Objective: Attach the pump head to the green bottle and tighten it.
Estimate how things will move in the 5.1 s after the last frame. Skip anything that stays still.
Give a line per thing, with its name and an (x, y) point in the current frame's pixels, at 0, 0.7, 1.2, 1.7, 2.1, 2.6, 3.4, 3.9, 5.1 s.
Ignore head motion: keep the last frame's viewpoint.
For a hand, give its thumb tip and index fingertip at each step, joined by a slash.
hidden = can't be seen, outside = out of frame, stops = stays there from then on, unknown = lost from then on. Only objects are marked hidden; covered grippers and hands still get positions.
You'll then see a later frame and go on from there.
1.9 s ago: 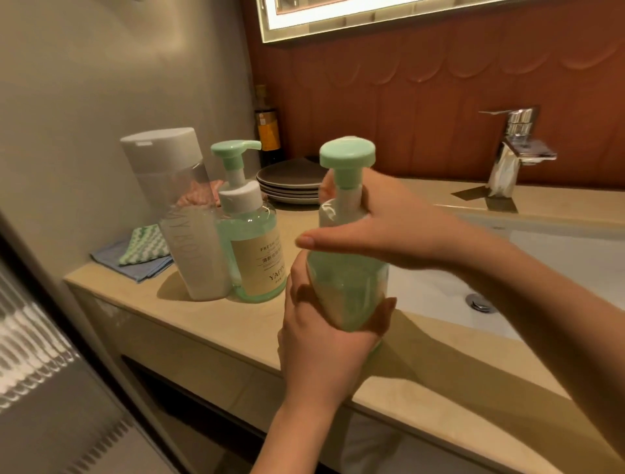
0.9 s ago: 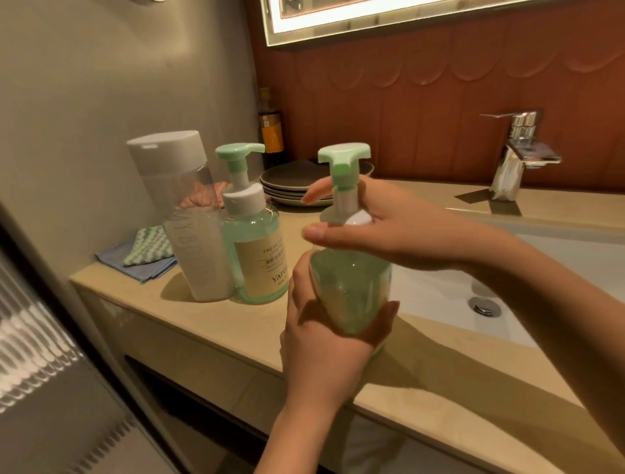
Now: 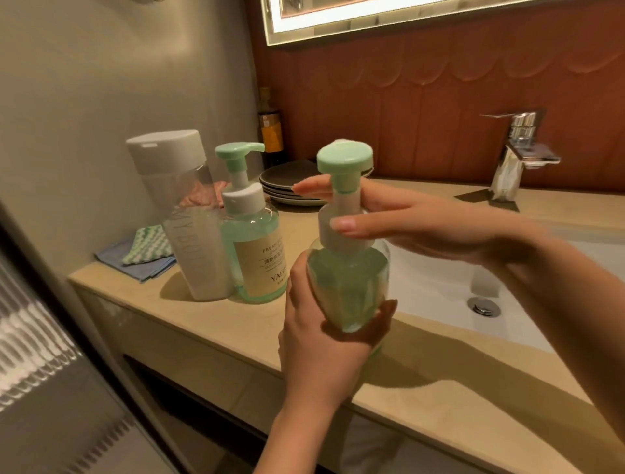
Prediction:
right hand: (333, 232)/(297, 194) (301, 229)/(300, 193) (323, 240)/(301, 218) (306, 213)/(289, 221) (338, 224)/(305, 212) (315, 217)/(294, 206) (289, 248)/(297, 206) (325, 235)/(302, 216) (331, 230)/(344, 196)

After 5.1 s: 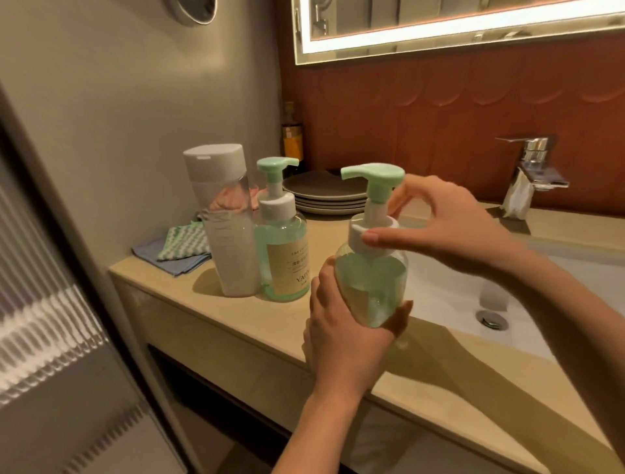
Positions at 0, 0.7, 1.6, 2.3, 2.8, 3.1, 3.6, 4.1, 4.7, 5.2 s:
green soap bottle: (371, 284) (367, 287) (367, 287) (370, 283) (359, 281) (370, 284) (369, 282) (358, 282) (366, 282) (364, 280)
green pump head: (377, 201) (380, 200) (377, 200) (377, 201) (371, 203) (373, 204) (372, 203) (369, 202) (368, 202) (364, 202)
left hand: (424, 304)/(337, 250) (419, 305)/(341, 254) (423, 305)/(332, 253) (416, 302)/(338, 250) (389, 297)/(331, 253) (413, 304)/(340, 253) (415, 302)/(342, 253) (346, 302)/(327, 244) (405, 302)/(332, 254) (408, 295)/(325, 252)
right hand: (364, 238)/(371, 210) (332, 208)/(337, 227) (320, 227)/(336, 216) (328, 245)/(345, 215) (342, 224)/(345, 213) (361, 255)/(358, 209) (339, 248)/(337, 234) (323, 219)/(345, 220) (340, 253)/(335, 234) (324, 237)/(332, 222)

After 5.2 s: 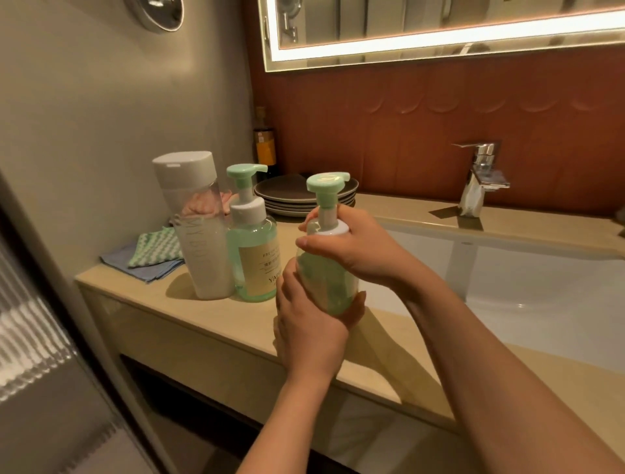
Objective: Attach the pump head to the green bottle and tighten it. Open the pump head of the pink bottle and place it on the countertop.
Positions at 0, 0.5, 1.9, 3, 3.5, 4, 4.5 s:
green soap bottle: (328, 277) (322, 277) (455, 334) hidden hidden hidden hidden
left hand: (370, 288)/(295, 252) (363, 293)/(291, 251) outside outside outside outside outside
right hand: (291, 239)/(299, 224) (314, 248)/(328, 228) outside outside outside outside outside

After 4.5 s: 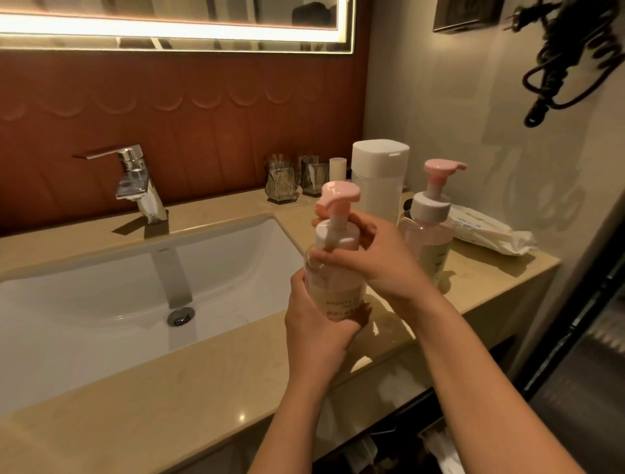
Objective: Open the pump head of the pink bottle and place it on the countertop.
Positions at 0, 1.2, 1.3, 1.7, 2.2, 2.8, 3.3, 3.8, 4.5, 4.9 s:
clear pink bottle: (335, 286) (336, 285) (336, 285) (337, 277) (336, 278) (336, 277) (337, 276) (337, 272) (350, 267) (334, 244)
pink pump head: (338, 214) (341, 211) (340, 209) (370, 145) (455, 67) (483, 216) (467, 239) (454, 264) stops
clear pink bottle: (427, 248) (427, 248) (427, 248) (427, 248) (427, 248) (427, 248) (427, 248) (427, 248) (409, 298) (360, 320)
pink pump head: (435, 189) (435, 189) (435, 189) (435, 189) (435, 189) (435, 189) (435, 189) (435, 189) (423, 216) (366, 230)
left hand: (375, 305)/(325, 264) (378, 304)/(324, 263) (378, 305)/(324, 261) (374, 308)/(324, 267) (376, 310)/(325, 265) (376, 309)/(325, 267) (379, 308)/(323, 261) (370, 318)/(319, 256) (346, 302)/(324, 254) (325, 279)/(325, 256)
right hand: (309, 250)/(317, 212) (309, 242)/(359, 157) (312, 238)/(347, 161) (341, 163)/(376, 103) (432, 62)/(463, 49) (483, 206)/(519, 207) (448, 235)/(458, 221) (445, 194)/(444, 188) (390, 241)/(418, 224) (330, 256)/(365, 240)

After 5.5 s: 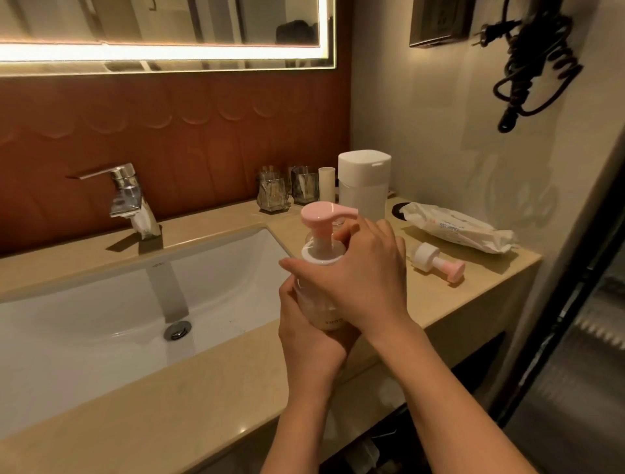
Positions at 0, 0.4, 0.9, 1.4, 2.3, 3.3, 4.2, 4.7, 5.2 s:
right hand: (283, 254)/(326, 231) (291, 256)/(320, 234) (297, 267)/(311, 235) (287, 259)/(317, 225) (304, 268)/(309, 228) (292, 257)/(323, 223) (297, 261)/(311, 227) (297, 261)/(315, 221) (297, 257)/(320, 226)

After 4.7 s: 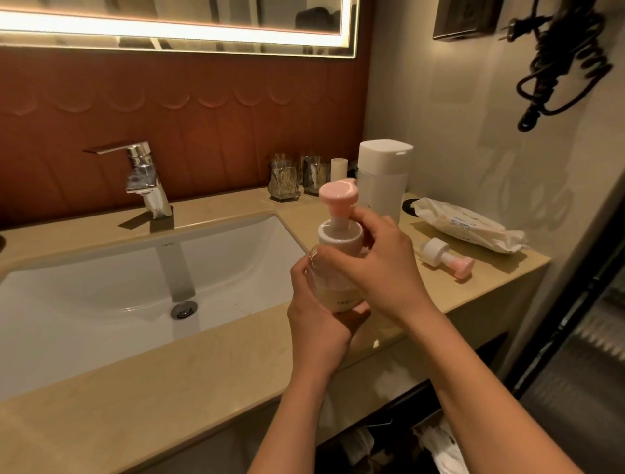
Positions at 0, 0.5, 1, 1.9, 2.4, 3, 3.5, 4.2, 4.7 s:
pink pump head: (340, 215) (341, 214) (340, 214) (349, 194) (421, 143) (486, 214) (437, 249) (428, 256) (428, 256)
tall clear bottle with white cap: (383, 180) (383, 180) (383, 180) (383, 180) (383, 180) (383, 180) (383, 180) (390, 196) (393, 159)
left hand: (378, 300)/(327, 251) (378, 297)/(329, 253) (377, 299)/(323, 251) (384, 296)/(324, 250) (381, 299)/(323, 250) (380, 300)/(323, 250) (380, 298)/(322, 251) (387, 302)/(320, 248) (393, 299)/(283, 236)
right hand: (312, 244)/(332, 206) (311, 240)/(336, 212) (303, 239)/(350, 207) (315, 221)/(336, 140) (404, 141)/(417, 111) (486, 198)/(515, 220) (442, 233)/(470, 231) (364, 156)/(400, 126) (354, 123)/(387, 100)

